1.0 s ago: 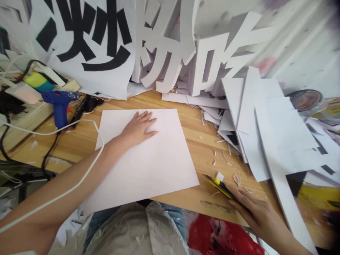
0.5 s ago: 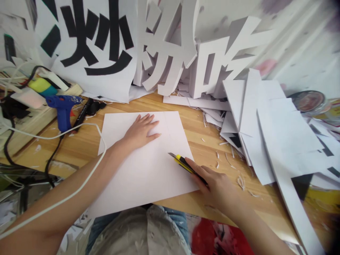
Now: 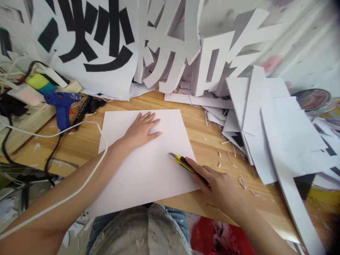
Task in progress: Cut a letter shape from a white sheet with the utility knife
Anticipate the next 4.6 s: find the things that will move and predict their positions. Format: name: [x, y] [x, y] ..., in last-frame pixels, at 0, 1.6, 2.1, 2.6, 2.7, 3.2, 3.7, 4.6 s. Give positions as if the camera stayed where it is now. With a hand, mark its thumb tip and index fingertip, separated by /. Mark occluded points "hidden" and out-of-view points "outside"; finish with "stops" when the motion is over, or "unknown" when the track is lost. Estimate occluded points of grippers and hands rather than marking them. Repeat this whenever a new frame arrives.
yellow and black utility knife: [186, 164] [198, 173] [207, 179] [216, 186] [218, 186] [228, 193] [226, 178] [191, 158]
large white foam sheet: hidden [146, 158] hidden hidden hidden [146, 157] [142, 153] [146, 148]
right hand: [196, 174]/[186, 158] [215, 183]/[199, 168] unknown

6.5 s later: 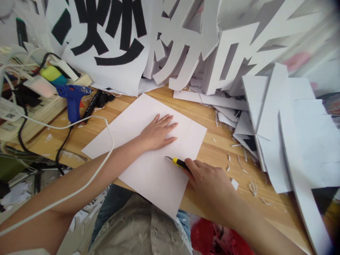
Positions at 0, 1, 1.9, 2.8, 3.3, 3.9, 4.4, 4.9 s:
yellow and black utility knife: [182, 164] [182, 163] [186, 166] [191, 169] [194, 171] [196, 172] [199, 173] [202, 176]
right hand: [189, 169]/[190, 171] [199, 175]/[179, 153] [214, 180]/[183, 158] [219, 184]/[189, 161] [220, 187]/[191, 163] [225, 188]/[195, 163] [229, 189]/[197, 165] [221, 184]/[200, 168]

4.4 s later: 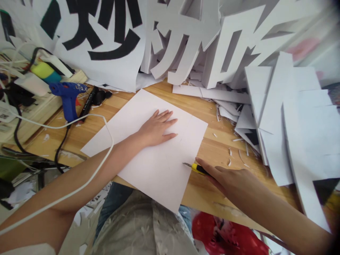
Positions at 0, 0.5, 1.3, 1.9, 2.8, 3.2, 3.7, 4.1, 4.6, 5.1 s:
yellow and black utility knife: [200, 169] [204, 172] [208, 176] [210, 177] [215, 176] [183, 161] [183, 161] [183, 160] [185, 162] [195, 168]
right hand: [231, 184]/[198, 161] [222, 179]/[201, 164] [215, 180]/[203, 166] [216, 180]/[204, 167] [216, 179]/[208, 164] [186, 165]/[188, 164] [187, 164]/[190, 166] [185, 163]/[188, 164] [191, 166]/[194, 168] [200, 171]/[202, 171]

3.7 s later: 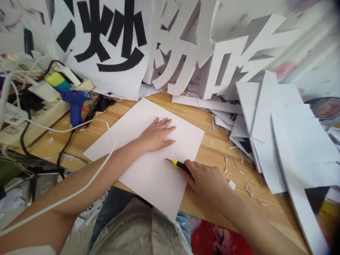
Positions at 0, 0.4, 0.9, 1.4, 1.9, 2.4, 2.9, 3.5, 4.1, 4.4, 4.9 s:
yellow and black utility knife: [182, 166] [181, 165] [184, 168] [193, 174] [202, 180] [208, 185] [192, 174] [182, 166] [183, 165] [190, 170] [201, 178]
right hand: [185, 170]/[189, 172] [184, 168]/[187, 170] [189, 172]/[192, 173] [198, 177]/[199, 177] [205, 183]/[208, 185] [210, 188]/[216, 188] [192, 176]/[199, 178] [182, 169]/[189, 171] [184, 168]/[189, 169] [191, 173]/[197, 175] [203, 181]/[207, 183]

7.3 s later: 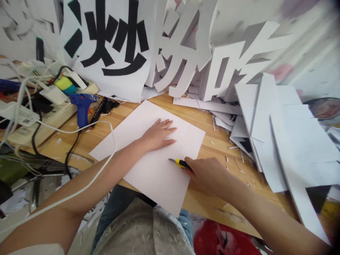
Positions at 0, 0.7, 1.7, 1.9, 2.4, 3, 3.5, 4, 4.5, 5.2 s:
yellow and black utility knife: [184, 164] [205, 178] [208, 162] [211, 166] [208, 143] [192, 157] [189, 155] [197, 164] [208, 178] [223, 192]
large white foam sheet: [152, 152] hidden [154, 155] [156, 157] [159, 145] [157, 141] stops
right hand: [186, 168]/[191, 169] [207, 181]/[211, 183] [203, 165]/[202, 157] [203, 158]/[201, 149] [202, 137]/[201, 131] [193, 161]/[190, 150] [191, 159]/[188, 146] [202, 171]/[194, 155] [217, 188]/[206, 168] [230, 198]/[219, 180]

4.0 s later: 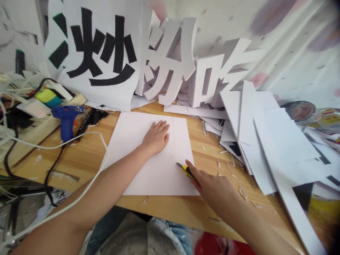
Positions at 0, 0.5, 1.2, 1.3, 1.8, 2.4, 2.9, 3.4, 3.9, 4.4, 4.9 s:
yellow and black utility knife: [189, 173] [201, 187] [217, 201] [224, 201] [214, 160] [225, 169] stops
triangular white foam piece: hidden hidden hidden hidden hidden hidden [196, 170] [195, 172] [195, 173] [195, 174] [202, 178]
right hand: [195, 179]/[187, 163] [211, 197]/[199, 176] [224, 207]/[212, 189] [230, 206]/[216, 187] [213, 162]/[213, 151] [194, 151]/[190, 148] [195, 161]/[187, 153] [191, 163]/[184, 157] [191, 164]/[183, 155] [192, 165]/[185, 159] [191, 163]/[184, 164]

